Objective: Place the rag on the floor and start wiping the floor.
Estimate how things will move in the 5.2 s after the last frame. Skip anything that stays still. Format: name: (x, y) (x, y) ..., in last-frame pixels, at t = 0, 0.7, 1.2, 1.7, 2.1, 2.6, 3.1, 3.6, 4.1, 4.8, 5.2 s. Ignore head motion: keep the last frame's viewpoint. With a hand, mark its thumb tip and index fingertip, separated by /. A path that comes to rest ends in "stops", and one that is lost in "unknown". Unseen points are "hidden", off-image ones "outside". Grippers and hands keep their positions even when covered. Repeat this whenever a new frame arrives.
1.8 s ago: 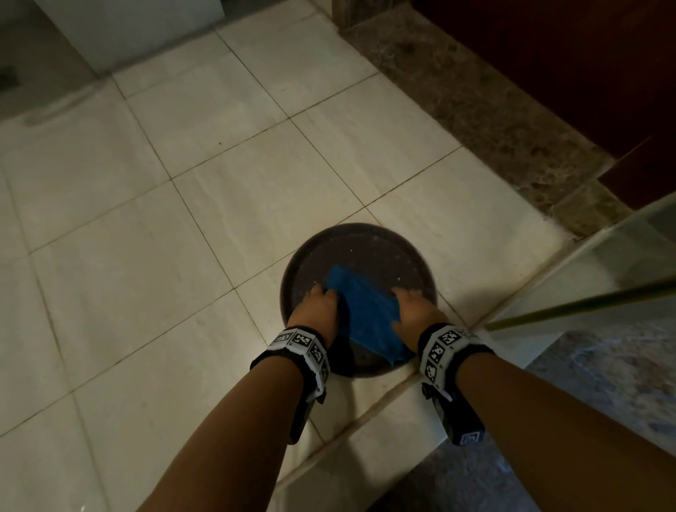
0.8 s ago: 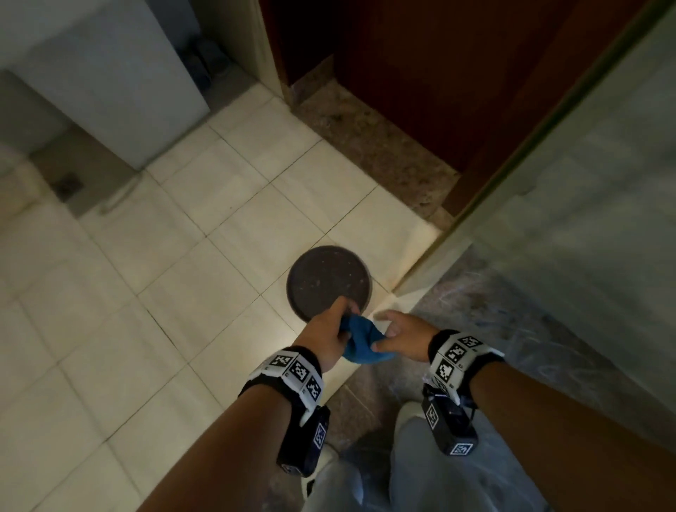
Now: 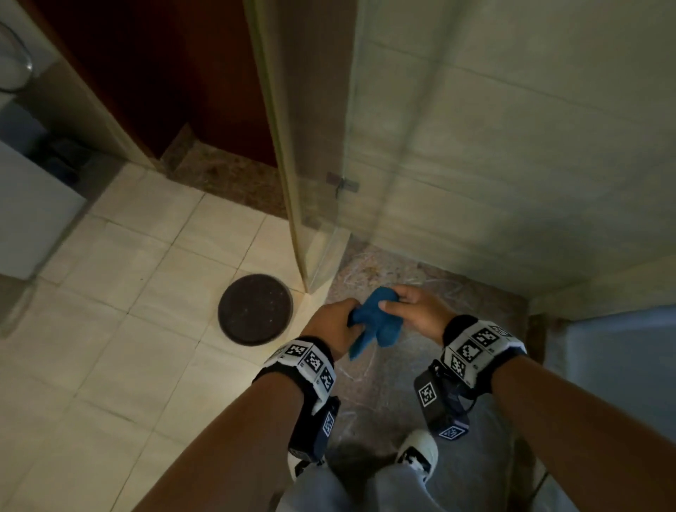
blue rag: (375, 320) (472, 290) (430, 274) (398, 283) (395, 280) (386, 266) (378, 266) (369, 264) (376, 253) (363, 258) (360, 258)
left hand: (362, 323)/(360, 316) (459, 278)/(449, 257) (423, 278)/(419, 268) (387, 282)/(388, 272) (361, 285)/(362, 266) (360, 285)/(356, 262) (354, 288)/(355, 263) (359, 290)/(355, 263) stops
right hand: (379, 304)/(374, 302) (485, 293)/(481, 288) (440, 275)/(435, 246) (396, 282)/(398, 268) (395, 275)/(397, 266) (384, 269)/(387, 259) (374, 272)/(378, 262) (368, 265)/(367, 255) (379, 256)/(376, 244) (367, 260)/(363, 252) (364, 256)/(358, 249)

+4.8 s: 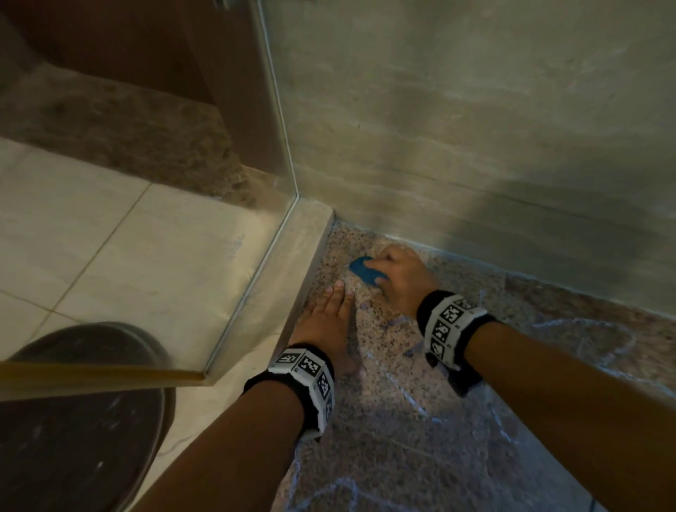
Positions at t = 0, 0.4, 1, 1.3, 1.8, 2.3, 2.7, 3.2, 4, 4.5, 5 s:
blue rag: (369, 271) (361, 273) (390, 260) (371, 277) (348, 257) (354, 235) (347, 236) (341, 238) (350, 250) (437, 261) (390, 260)
right hand: (377, 275)/(367, 257) (370, 266)/(355, 251) (403, 259)/(391, 243) (379, 274)/(368, 259) (365, 272)/(342, 254) (369, 245)/(358, 227) (374, 251)/(348, 229) (363, 247)/(340, 230) (380, 260)/(348, 240) (458, 286)/(441, 258) (412, 284)/(393, 258)

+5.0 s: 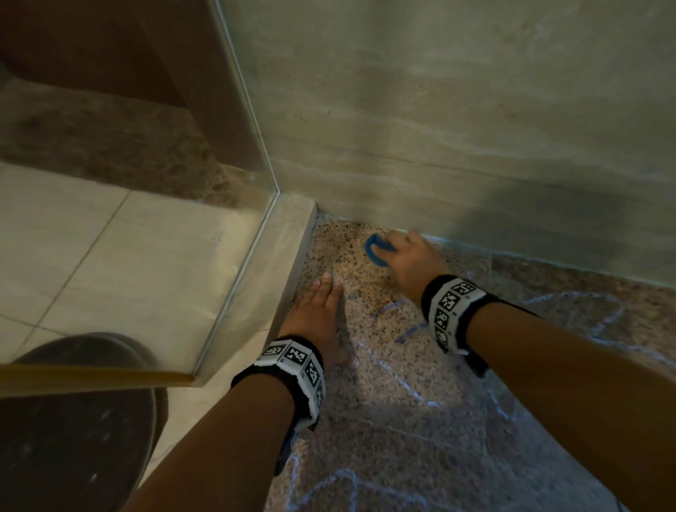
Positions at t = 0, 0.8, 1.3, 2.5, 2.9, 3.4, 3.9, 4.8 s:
blue rag: (377, 249) (473, 258) (439, 269) (426, 270) (366, 277) (346, 261) (362, 273) (356, 323)
left hand: (358, 356)/(337, 275) (357, 358)/(337, 276) (358, 357)/(337, 276) (356, 365)/(328, 290) (348, 381)/(314, 297) stops
right hand: (400, 271)/(380, 246) (491, 273)/(474, 243) (459, 278)/(439, 253) (443, 279)/(425, 276) (380, 289)/(362, 272) (362, 274)/(340, 252) (372, 276)/(355, 256) (373, 340)/(346, 305)

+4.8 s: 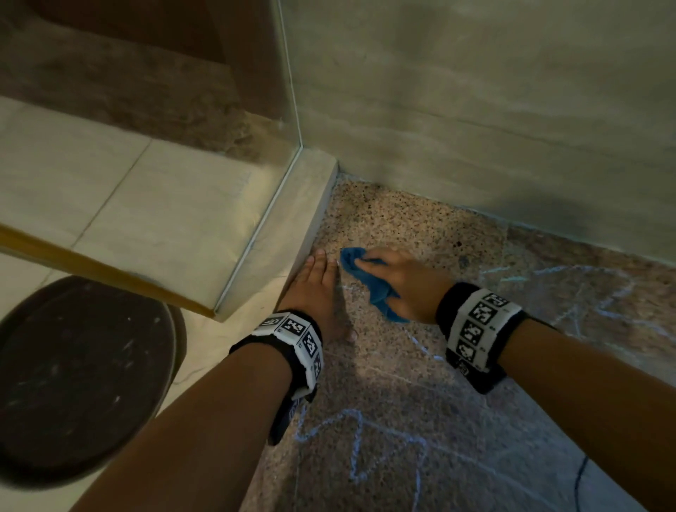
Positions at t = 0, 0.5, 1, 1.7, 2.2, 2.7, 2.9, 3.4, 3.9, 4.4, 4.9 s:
blue rag: (370, 280) (359, 276) (357, 290) (393, 263) (406, 284) (413, 306) (417, 300) (419, 298) (427, 298) (432, 295) (473, 268)
left hand: (359, 330)/(330, 251) (360, 328)/(329, 251) (358, 328)/(329, 252) (353, 325)/(330, 249) (365, 368)/(363, 272) (365, 338)/(369, 267) (359, 333)/(370, 265) (358, 331)/(370, 264) (358, 329)/(370, 265) (364, 335)/(370, 265) (382, 352)/(371, 267)
right hand: (384, 297)/(361, 262) (356, 294)/(354, 269) (368, 286)/(355, 281) (407, 264)/(390, 249) (418, 283)/(398, 264) (428, 304)/(406, 298) (416, 305)/(408, 302) (423, 304)/(412, 303) (437, 306)/(421, 305) (438, 300)/(421, 293) (477, 268)/(475, 266)

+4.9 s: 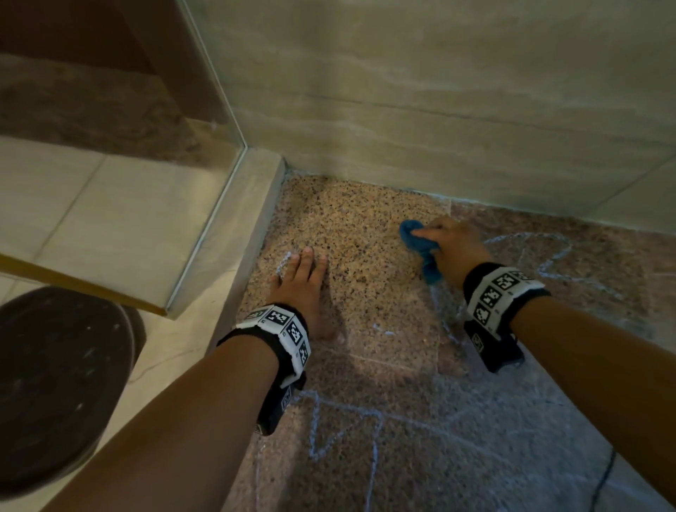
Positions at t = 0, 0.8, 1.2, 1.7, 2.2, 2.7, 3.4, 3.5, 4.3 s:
blue rag: (420, 246) (424, 238) (389, 303) (378, 314) (374, 319) (406, 298) (428, 266) (416, 286) (406, 320)
left hand: (338, 335)/(323, 255) (338, 335)/(323, 255) (331, 323)/(327, 253) (318, 326)/(333, 269) (319, 327)/(334, 268) (353, 338)/(338, 263) (359, 351)/(354, 267) (359, 349)/(354, 266) (359, 337)/(353, 269)
right hand: (423, 245)/(422, 243) (441, 243)/(423, 230) (398, 313)/(396, 314) (379, 316)/(375, 318) (378, 322)/(378, 330) (412, 300)/(406, 304) (437, 269)/(426, 272) (425, 289)/(423, 294) (416, 317)/(391, 300)

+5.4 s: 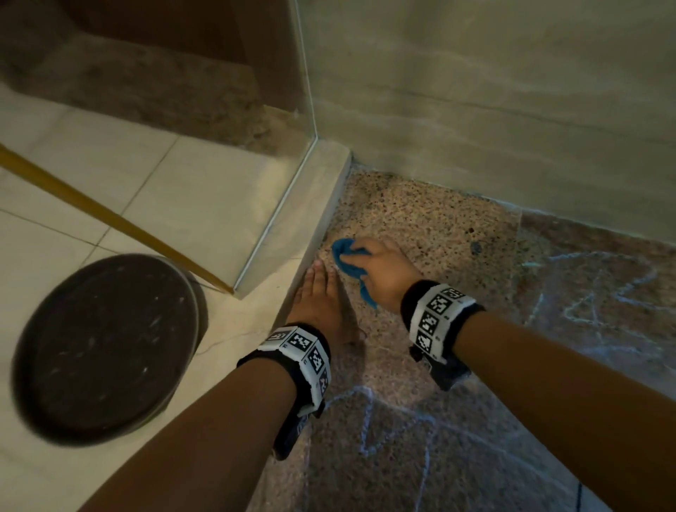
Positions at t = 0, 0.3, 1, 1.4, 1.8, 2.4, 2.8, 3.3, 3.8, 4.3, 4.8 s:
blue rag: (352, 263) (352, 253) (415, 246) (423, 291) (441, 270) (440, 296) (478, 294) (479, 324) (472, 333) (481, 294) (455, 325)
left hand: (365, 329)/(329, 263) (364, 332)/(329, 264) (366, 330)/(336, 265) (395, 326)/(379, 255) (369, 319)/(385, 260) (378, 324)/(384, 260) (392, 332)/(385, 260) (419, 350)/(404, 269) (418, 349)/(405, 268) (407, 334)/(395, 264) (424, 323)/(412, 263)
right hand: (370, 269)/(344, 249) (371, 263)/(343, 244) (430, 257)/(407, 234) (437, 293)/(420, 286) (461, 280)/(438, 261) (464, 305)/(434, 290) (481, 305)/(473, 300) (489, 333)/(472, 326) (482, 334)/(462, 317) (493, 295)/(482, 276) (465, 334)/(454, 280)

